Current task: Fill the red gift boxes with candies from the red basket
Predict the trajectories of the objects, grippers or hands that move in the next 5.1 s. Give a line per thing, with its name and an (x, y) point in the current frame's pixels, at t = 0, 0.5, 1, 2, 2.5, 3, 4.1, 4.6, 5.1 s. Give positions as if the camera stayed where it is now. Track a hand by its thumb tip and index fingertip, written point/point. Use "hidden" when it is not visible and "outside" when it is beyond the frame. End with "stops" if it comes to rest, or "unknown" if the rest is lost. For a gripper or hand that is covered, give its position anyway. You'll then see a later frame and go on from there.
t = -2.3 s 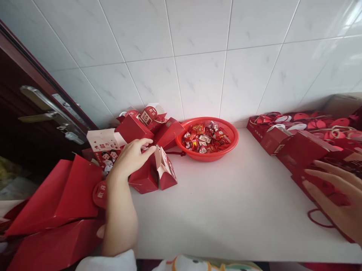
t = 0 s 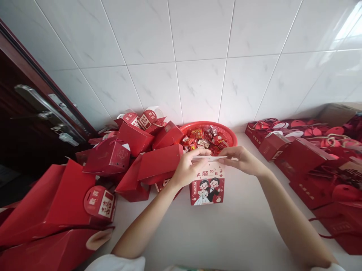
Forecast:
red and cream gift box with bride and groom: (207, 183) (211, 180) (216, 183) (212, 178) stops
white and red candy packet: hidden hidden hidden (220, 130) (198, 133) (191, 132) (192, 132) (191, 132) (188, 140)
left hand: (208, 157)/(211, 154) (208, 162)/(212, 161) (214, 165)/(217, 159) (208, 150)/(208, 151) (198, 134)/(195, 131) (190, 133)/(187, 128) (189, 134)/(188, 127) (187, 134)/(192, 134) (197, 136)/(198, 137)
right hand: (217, 160)/(218, 163) (219, 170)/(221, 172) (223, 143)/(220, 141) (220, 127)/(217, 128) (209, 130)/(205, 133) (204, 152)/(199, 149) (210, 158)/(209, 153) (203, 128)/(206, 128) (203, 126)/(201, 133)

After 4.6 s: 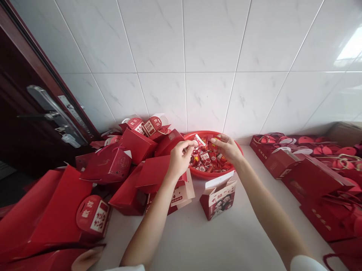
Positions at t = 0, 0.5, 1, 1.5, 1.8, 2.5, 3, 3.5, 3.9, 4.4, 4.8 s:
white and red candy packet: (198, 143) (194, 152) (193, 151) (189, 148) hidden hidden hidden hidden hidden hidden hidden
red candy with yellow label: (212, 142) (208, 145) (202, 143) (198, 141) (192, 139) (190, 138) (189, 138) (191, 139) (192, 139) (195, 141) (205, 146)
left hand: (194, 146)/(198, 146) (204, 148)/(205, 149) (204, 146)/(198, 154) (200, 145)/(194, 152) (193, 141)/(187, 150) (191, 140)/(184, 149) (189, 140)/(182, 149) (192, 142)/(185, 150) (192, 142)/(186, 150) (197, 145)/(188, 152) (205, 150)/(198, 156)
right hand: (210, 140)/(212, 139) (211, 139)/(208, 145) (221, 134)/(219, 139) (222, 167)/(221, 164) (210, 161)/(212, 162) (191, 155)/(191, 152) (195, 145)/(193, 142) (215, 138)/(215, 141) (207, 152)/(211, 155) (205, 166)/(209, 162) (224, 152)/(226, 145)

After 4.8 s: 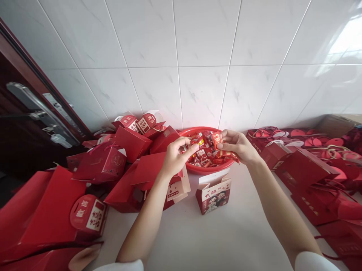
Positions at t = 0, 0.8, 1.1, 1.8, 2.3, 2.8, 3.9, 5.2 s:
red and cream gift box with bride and groom: (214, 192) (216, 194) (215, 194) (213, 187) (212, 183) stops
red candy with yellow label: (199, 142) (201, 162) hidden hidden hidden hidden hidden hidden
orange-red wrapped candy: (217, 140) (223, 169) (217, 170) (213, 170) hidden hidden hidden hidden
flat red and gold snack packet: (232, 157) (247, 182) (237, 180) (237, 172) (238, 166) (214, 161) hidden hidden
left hand: (199, 146)/(192, 152) (201, 170)/(204, 173) (208, 174)/(201, 183) unknown
right hand: (218, 147)/(220, 140) (225, 175)/(223, 173) (224, 173)/(219, 174) (223, 165)/(218, 172) (231, 151)/(226, 155) (216, 151)/(213, 151) (217, 169)/(210, 173) (220, 163)/(224, 166)

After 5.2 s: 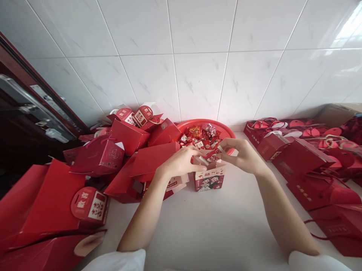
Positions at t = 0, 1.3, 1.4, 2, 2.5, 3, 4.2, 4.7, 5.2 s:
red and cream gift box with bride and groom: (209, 174) (207, 169) (208, 168) (220, 170) (227, 173) (229, 165) (283, 163) (286, 161) (286, 161)
left hand: (207, 168)/(207, 158) (202, 154)/(209, 147) (201, 151)/(207, 138) (207, 150)/(209, 148) (207, 153)/(213, 152) (207, 149)/(211, 140) (181, 135)/(186, 134) (167, 133)/(171, 133) (162, 139)/(165, 137)
right hand: (217, 154)/(222, 156) (220, 158)/(214, 149) (220, 154)/(217, 153) (234, 140)/(234, 157) (228, 147)/(229, 155) (235, 149)/(237, 154) (293, 158)/(296, 158) (252, 151)/(251, 149) (188, 159)/(177, 155)

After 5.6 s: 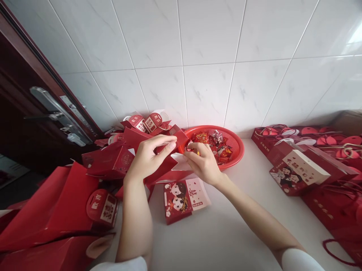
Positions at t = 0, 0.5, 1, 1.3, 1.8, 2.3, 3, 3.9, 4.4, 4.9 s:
plain red gift box with oblong window: (171, 167) (235, 188) (229, 186) (224, 187) (217, 186) (212, 189) (210, 190) stops
red and pink gift box with cartoon couple faces: (185, 199) (185, 199) (184, 212) (174, 211) (161, 186) stops
dark red and silver wrapped candy: hidden hidden hidden hidden hidden hidden hidden (214, 140) (218, 140) (207, 149)
left hand: (175, 145)/(178, 141) (198, 158)/(201, 156) (215, 222)/(210, 223) (193, 207)/(189, 205) (188, 177)/(191, 176) (211, 161)/(207, 161) (204, 179)/(205, 173) (206, 152)/(207, 152) (198, 151)/(200, 148) (211, 153)/(210, 144)
right hand: (187, 156)/(182, 157) (230, 155)/(234, 165) (223, 160)/(235, 170) (218, 160)/(223, 170) (210, 161)/(214, 169) (210, 160)/(211, 162) (228, 139)/(227, 141) (216, 145)/(212, 133) (219, 141)/(221, 134) (213, 152)/(208, 143)

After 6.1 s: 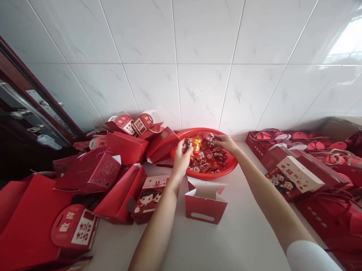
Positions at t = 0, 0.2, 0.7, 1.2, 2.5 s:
left hand: (191, 146)/(188, 138) (191, 147)/(188, 136) (198, 147)/(199, 143) (196, 148)/(199, 150) (195, 147)/(198, 147)
right hand: (209, 142)/(213, 142) (212, 137)/(211, 140) (202, 150)/(203, 143) (210, 140)/(208, 141) (216, 147)/(217, 149)

